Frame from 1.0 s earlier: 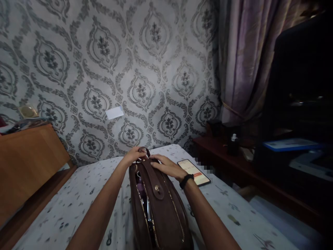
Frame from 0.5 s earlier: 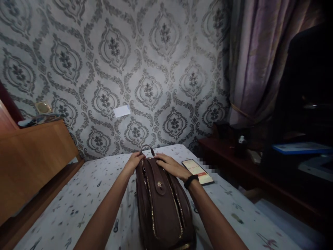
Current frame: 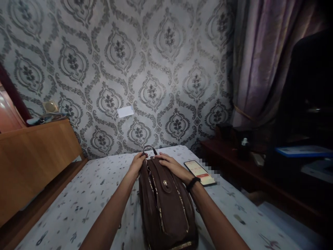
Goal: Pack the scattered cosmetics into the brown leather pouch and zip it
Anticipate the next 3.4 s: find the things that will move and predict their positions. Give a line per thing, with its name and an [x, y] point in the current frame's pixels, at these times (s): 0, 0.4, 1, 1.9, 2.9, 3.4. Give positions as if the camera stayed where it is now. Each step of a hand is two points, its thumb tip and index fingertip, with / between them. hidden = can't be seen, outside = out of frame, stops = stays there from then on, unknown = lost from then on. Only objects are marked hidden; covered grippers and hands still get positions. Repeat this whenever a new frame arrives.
left hand: [148, 154]/[149, 155] [146, 161]/[148, 155] [147, 160]/[149, 156] [147, 163]/[148, 162] [149, 169]/[152, 171] [142, 170]/[141, 163]

